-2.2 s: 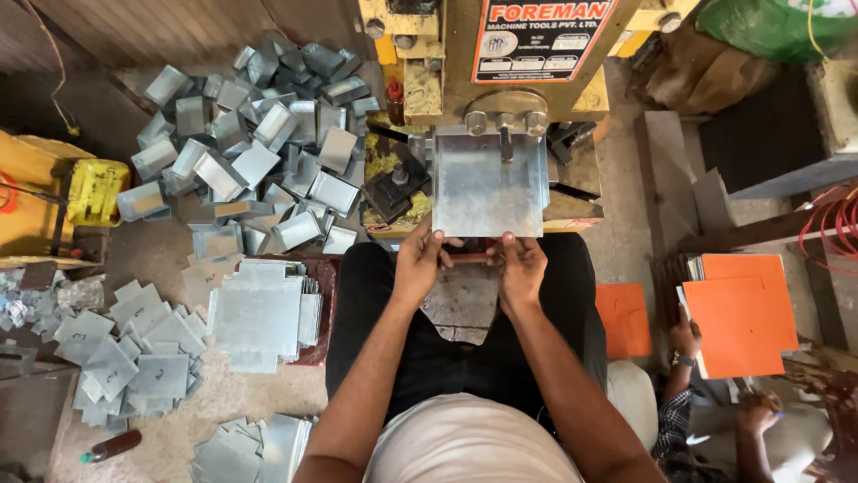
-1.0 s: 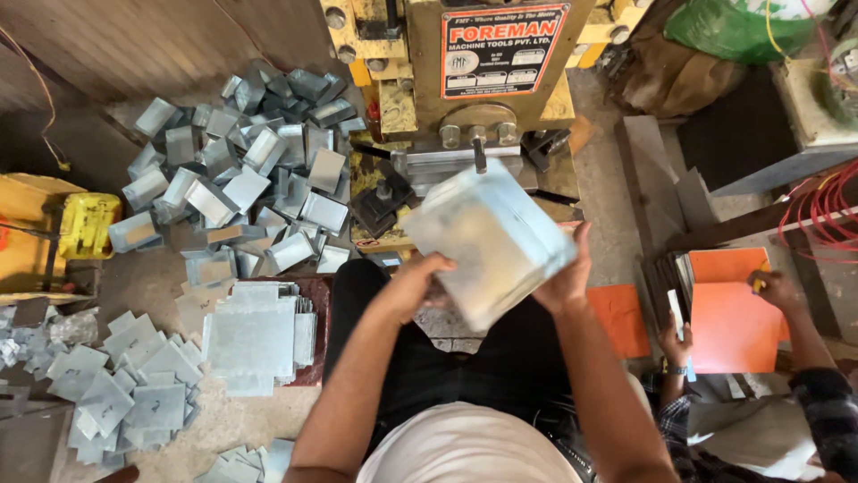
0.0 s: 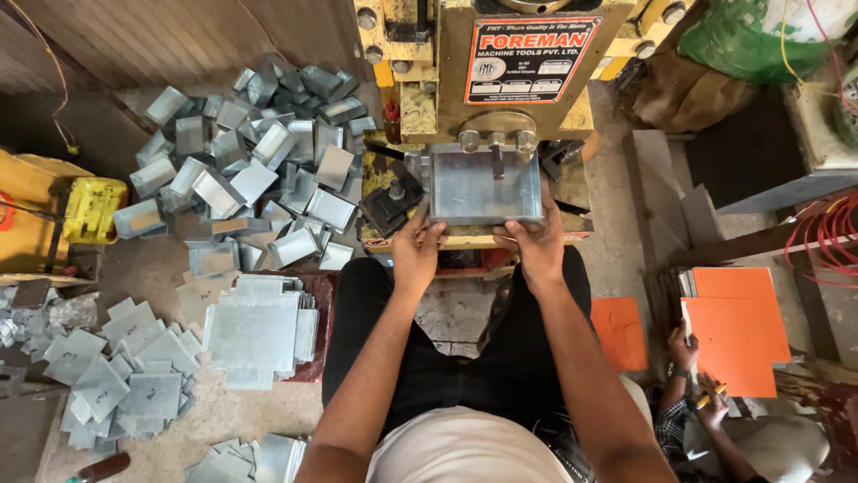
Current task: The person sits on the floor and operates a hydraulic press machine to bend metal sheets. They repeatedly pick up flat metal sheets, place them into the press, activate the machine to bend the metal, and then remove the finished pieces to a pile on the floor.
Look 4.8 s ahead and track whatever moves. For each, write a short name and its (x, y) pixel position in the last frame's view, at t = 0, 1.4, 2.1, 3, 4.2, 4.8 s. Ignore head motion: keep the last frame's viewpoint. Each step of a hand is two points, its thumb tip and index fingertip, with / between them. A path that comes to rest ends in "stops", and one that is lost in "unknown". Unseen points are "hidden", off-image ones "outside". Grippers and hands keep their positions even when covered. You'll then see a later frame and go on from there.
notched galvanized metal sheet: (485, 186) (289, 129) hidden hidden hidden hidden
notched galvanized metal sheet: (253, 334) (253, 334) (262, 344) (264, 334) (274, 347) (249, 290)
left hand: (440, 226)/(428, 198) (271, 255)/(265, 236) (251, 373)/(249, 385) (246, 343)/(210, 377) (290, 377)/(263, 397) (250, 352)/(240, 342)
right hand: (510, 222)/(537, 192) (466, 321)/(453, 303) (491, 301)/(481, 291) (480, 312)/(470, 301) (469, 319)/(463, 306) (448, 322)/(443, 313)

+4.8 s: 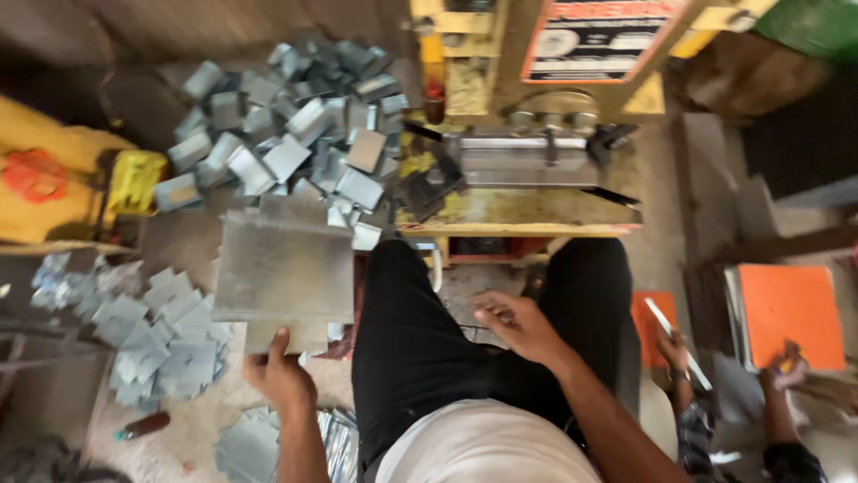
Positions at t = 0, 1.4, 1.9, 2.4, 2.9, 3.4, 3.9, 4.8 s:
notched galvanized metal sheet: (284, 272) (528, 214) (525, 206) (531, 191) (527, 227) (526, 212) (531, 211) (516, 200)
left hand: (283, 333)/(274, 322) (464, 244)/(476, 241) (448, 231)/(472, 233) (450, 227)/(486, 222) (493, 259)/(497, 240) (472, 253)/(477, 246) (454, 234)/(479, 244) (472, 240)/(473, 223)
right hand: (479, 316)/(474, 307) (588, 254)/(589, 228) (607, 233)/(588, 218) (596, 185)/(585, 182) (603, 284)/(600, 266) (581, 248)/(587, 220) (615, 219)/(592, 221) (529, 254)/(533, 244)

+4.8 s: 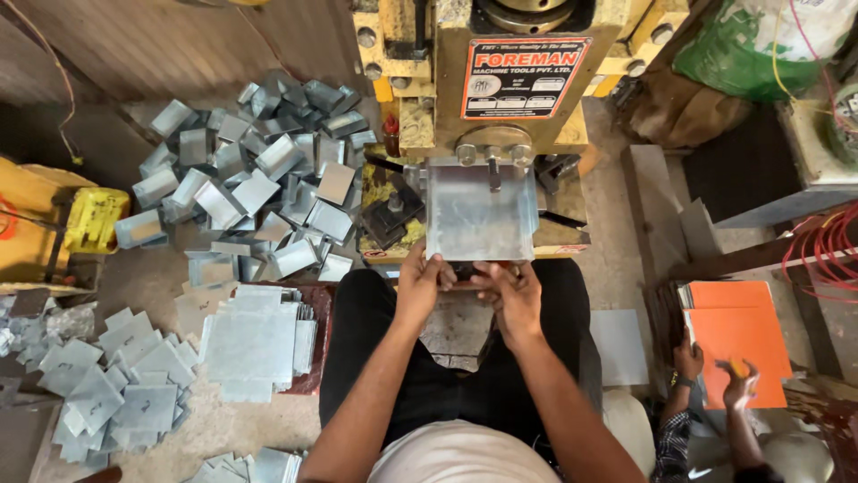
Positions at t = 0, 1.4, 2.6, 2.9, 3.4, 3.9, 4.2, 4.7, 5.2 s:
notched galvanized metal sheet: (480, 212) (496, 255) (493, 186) (489, 203) (392, 262) hidden hidden hidden hidden
notched galvanized metal sheet: (249, 345) (249, 345) (249, 345) (249, 345) (249, 345) (261, 345) (259, 338) (264, 356) (350, 278)
left hand: (441, 252)/(442, 235) (417, 218)/(455, 225) (445, 216)/(421, 202) (428, 234)/(429, 219) (369, 299)/(375, 304) (290, 379)/(233, 371) (287, 385)/(238, 376) (234, 388)/(237, 383) (284, 324)/(291, 317)
right hand: (495, 263)/(499, 253) (564, 231)/(555, 219) (512, 223)/(555, 185) (540, 231)/(544, 211) (458, 333)/(454, 279) (452, 339)/(444, 316) (454, 339)/(447, 315) (446, 344)/(435, 324) (458, 362)/(444, 322)

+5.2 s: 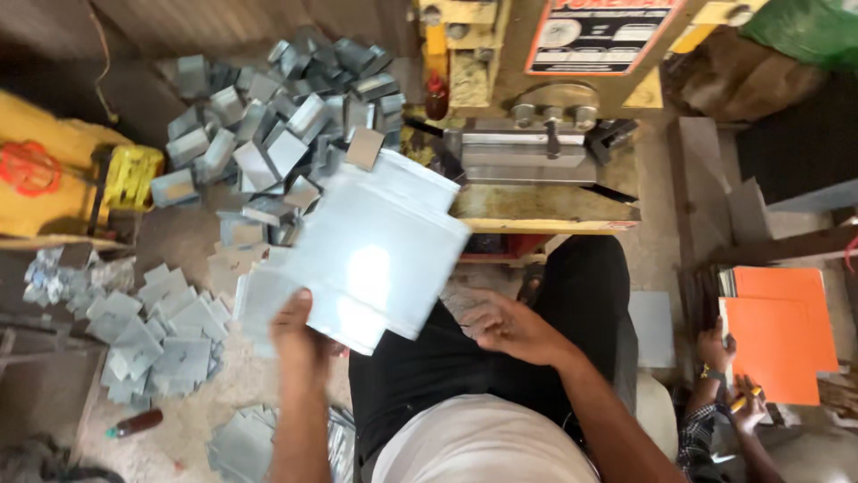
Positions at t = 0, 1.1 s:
notched galvanized metal sheet: (375, 252) (523, 203)
left hand: (308, 297)/(314, 290) (462, 233)/(478, 232)
right hand: (480, 340)/(466, 301) (580, 232)/(585, 210)

